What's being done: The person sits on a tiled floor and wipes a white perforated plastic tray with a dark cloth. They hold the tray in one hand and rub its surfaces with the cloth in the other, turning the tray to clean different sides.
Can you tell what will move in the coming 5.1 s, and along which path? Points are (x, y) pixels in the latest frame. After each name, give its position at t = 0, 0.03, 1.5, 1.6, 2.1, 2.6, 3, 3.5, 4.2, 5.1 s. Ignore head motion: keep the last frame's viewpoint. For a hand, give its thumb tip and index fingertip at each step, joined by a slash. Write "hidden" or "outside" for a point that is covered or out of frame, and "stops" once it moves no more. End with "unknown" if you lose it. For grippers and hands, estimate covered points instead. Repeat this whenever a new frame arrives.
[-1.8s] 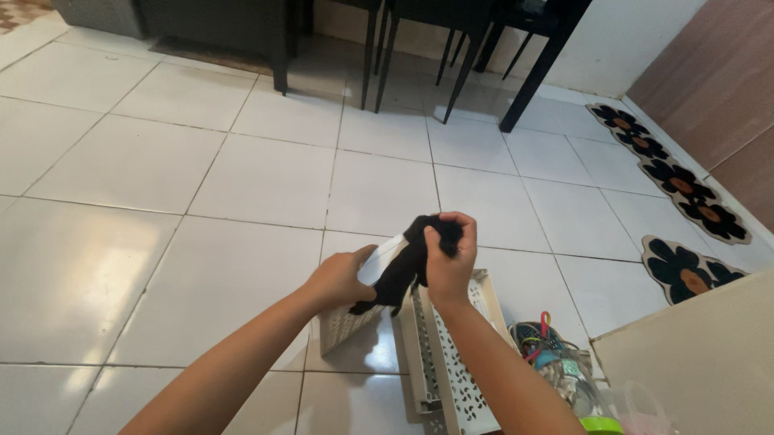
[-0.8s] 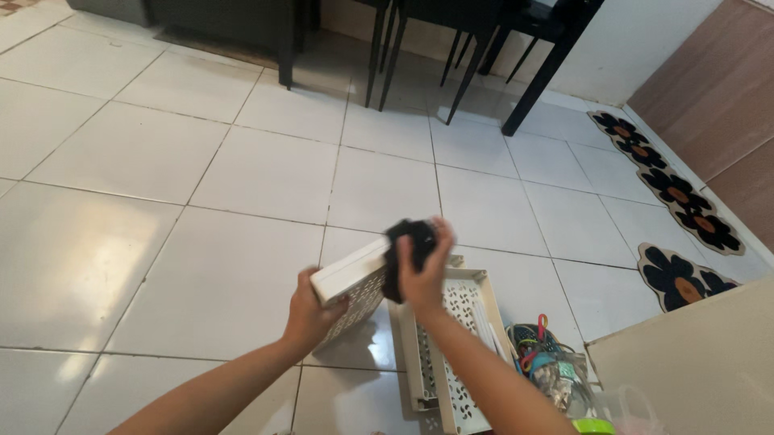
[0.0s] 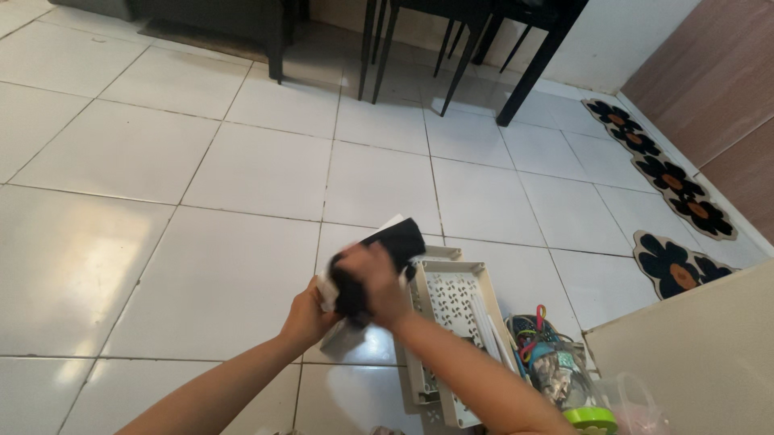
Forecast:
white perforated plastic tray: (351, 302) (351, 302) (344, 294) (361, 254) (344, 284) (343, 276) (378, 234) (344, 288) (353, 271) (324, 247)
black wiping cloth: (377, 261) (371, 263) (368, 263) (363, 268) (379, 252) (385, 262) (361, 270) (386, 251) (393, 255) (400, 302)
left hand: (336, 311)/(325, 284) (333, 311)/(322, 284) (336, 303)/(326, 279) (333, 300)/(328, 277) (337, 309)/(327, 278) (334, 307)/(323, 277) (335, 301)/(327, 281) (338, 309)/(329, 279) (335, 297)/(323, 266) (279, 195)/(266, 188)
right hand: (353, 280)/(345, 262) (343, 290)/(331, 274) (357, 278)/(347, 258) (351, 285)/(335, 268) (375, 261)/(369, 239) (386, 248)/(390, 223) (332, 308)/(324, 278) (368, 263)/(369, 238) (414, 229)/(415, 218) (402, 255)/(393, 263)

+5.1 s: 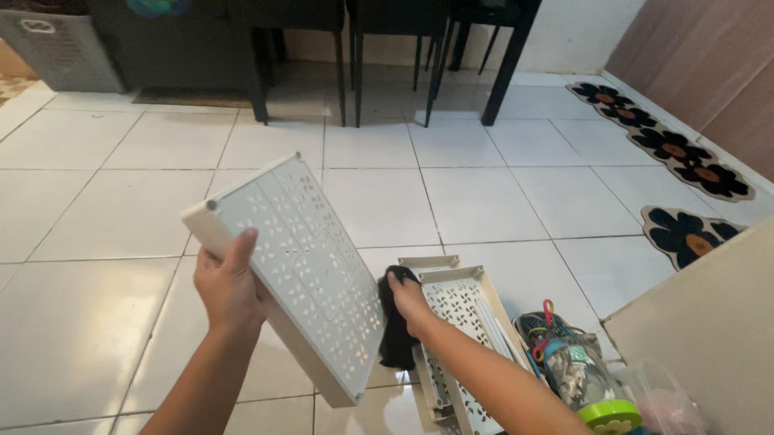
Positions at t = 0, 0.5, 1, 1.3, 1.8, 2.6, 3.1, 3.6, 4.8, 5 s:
white perforated plastic tray: (300, 275) (334, 329) (282, 239) (340, 310) (348, 315) (342, 306) (380, 271) (347, 314) (362, 307) (358, 307)
black wiping cloth: (397, 317) (328, 252) (361, 350) (391, 305) (365, 288) (374, 305) (346, 331) (385, 277) (399, 287) (409, 297)
left hand: (247, 233)/(236, 228) (291, 253)/(310, 252) (218, 242)/(244, 229) (279, 272)/(305, 273) (306, 288)/(327, 293) (318, 297)/(324, 299) (353, 333)/(338, 318) (335, 314)/(334, 316) (358, 330)/(341, 314) (337, 330)/(323, 312)
right hand: (391, 270)/(385, 279) (323, 262)/(312, 232) (375, 332)/(351, 314) (425, 267)/(426, 245) (373, 294)/(356, 269) (391, 268)/(379, 246) (343, 306)/(331, 293) (363, 310)/(347, 291) (409, 249)/(402, 241) (421, 253)/(417, 248)

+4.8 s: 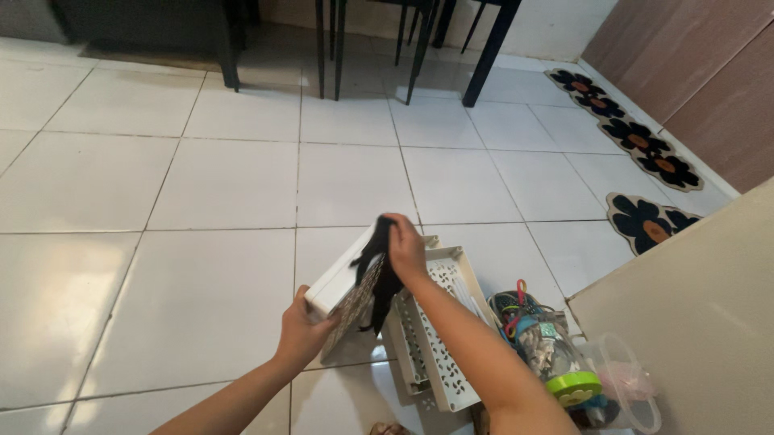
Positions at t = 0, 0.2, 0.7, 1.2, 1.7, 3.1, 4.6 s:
white perforated plastic tray: (343, 288) (339, 287) (283, 301) (280, 310) (297, 294) (273, 330) (294, 319)
black wiping cloth: (381, 268) (389, 277) (373, 312) (320, 310) (247, 322) (319, 282) (316, 306)
left hand: (339, 311)/(321, 295) (317, 311)/(302, 292) (239, 344)/(225, 311) (238, 346)/(223, 338) (219, 362)/(235, 367) (209, 351)/(222, 366) (217, 358)/(229, 363)
right hand: (392, 230)/(384, 221) (403, 235)/(398, 229) (340, 292)/(332, 253) (296, 310)/(271, 298) (216, 343)/(217, 329) (311, 275)/(310, 252) (320, 283)/(315, 266)

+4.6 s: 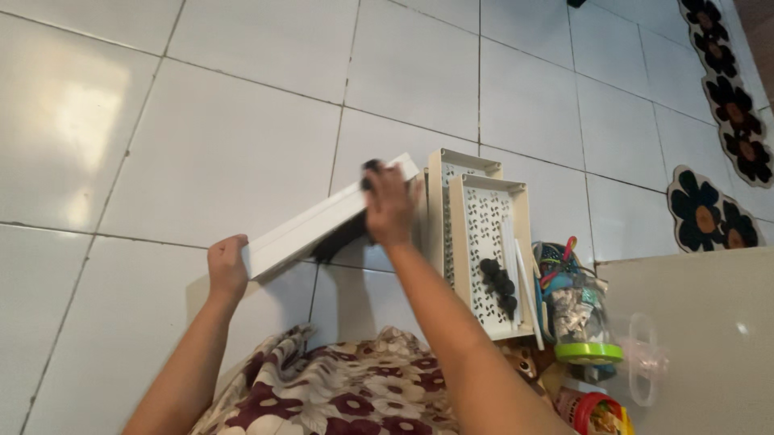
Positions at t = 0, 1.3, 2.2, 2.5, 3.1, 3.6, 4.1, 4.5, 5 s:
white perforated plastic tray: (324, 221) (331, 213) (325, 211) (319, 219) (315, 228) (364, 196) (389, 182) (376, 189) (388, 201)
black wiping cloth: (357, 220) (267, 276) (249, 258) (315, 252) (361, 216) (440, 171) (434, 202) (474, 190) (433, 205)
left hand: (238, 240)/(249, 248) (239, 234)/(252, 244) (231, 232)/(243, 249) (242, 231)/(248, 251) (322, 244)/(310, 206) (342, 231)/(329, 186) (361, 220)/(359, 190) (339, 236)/(335, 207) (368, 221)/(338, 177)
right hand: (366, 196)/(367, 174) (275, 268)/(265, 247) (251, 282)/(242, 261) (342, 212)/(341, 192) (371, 197)/(374, 181) (471, 116)/(468, 111) (473, 126)/(466, 123) (523, 128)/(519, 123) (459, 141)/(466, 133)

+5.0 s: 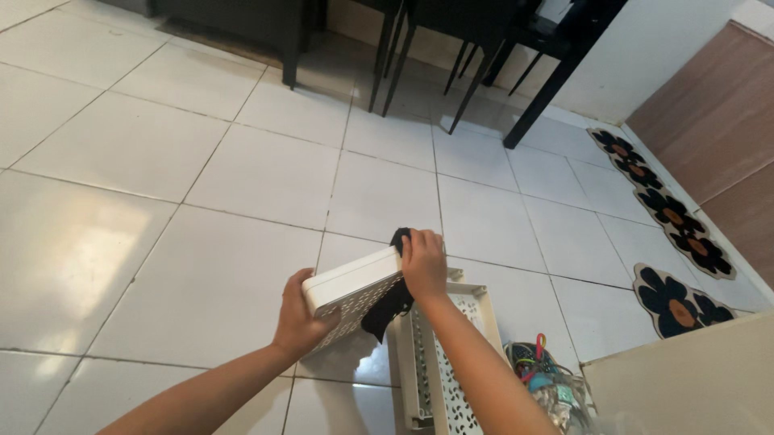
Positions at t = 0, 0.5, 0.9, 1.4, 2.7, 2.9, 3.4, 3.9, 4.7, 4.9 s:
white perforated plastic tray: (353, 294) (375, 268) (355, 293) (356, 284) (384, 266) (351, 301) (360, 293) (347, 306) (353, 329) (371, 293)
black wiping cloth: (391, 294) (369, 298) (425, 267) (362, 318) (329, 305) (395, 275) (367, 286) (395, 262) (387, 268) (370, 289)
left hand: (336, 313)/(310, 276) (340, 305)/(332, 289) (350, 306)/(334, 289) (347, 306)/(332, 286) (353, 309)/(350, 290) (353, 313)/(339, 293) (340, 316)/(330, 296) (354, 315)/(334, 300) (341, 324)/(327, 300) (342, 324)/(330, 300)
right hand: (405, 240)/(411, 234) (316, 298)/(315, 282) (386, 255)/(387, 247) (393, 250)/(398, 242) (354, 290)/(345, 273) (413, 260)/(405, 245) (363, 288)/(370, 269) (369, 289)/(366, 271) (348, 310)/(345, 285) (345, 305)/(341, 279)

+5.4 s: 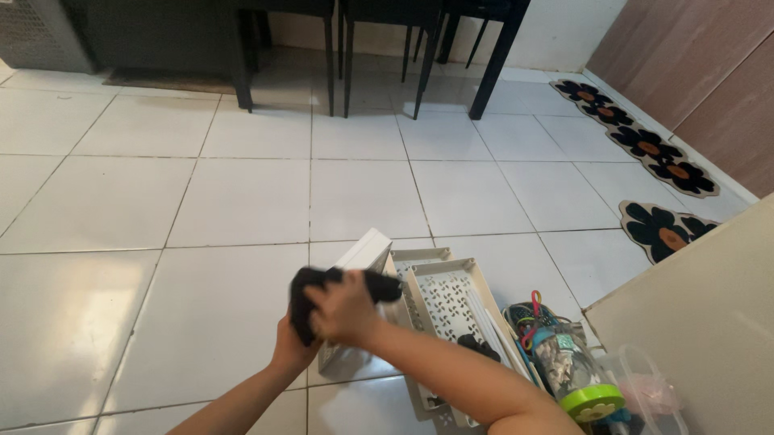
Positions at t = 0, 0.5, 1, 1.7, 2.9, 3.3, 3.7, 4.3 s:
white perforated plastic tray: (354, 280) (335, 308) (328, 308) (308, 325) (305, 321) (293, 346) (304, 322) (295, 343)
black wiping cloth: (327, 295) (366, 262) (350, 284) (354, 294) (271, 359) (324, 326) (274, 349) (349, 293)
left hand: (325, 328)/(317, 313) (333, 322)/(317, 306) (332, 323)/(313, 306) (328, 304)/(307, 273) (266, 394)/(248, 375) (258, 405)/(250, 388) (261, 397)/(248, 385) (255, 405)/(248, 388)
right hand: (317, 313)/(314, 288) (361, 263)/(361, 241) (350, 277)/(348, 255) (365, 272)/(363, 251) (273, 373)/(271, 359) (326, 303)/(327, 292) (279, 352)/(282, 345) (349, 287)/(351, 276)

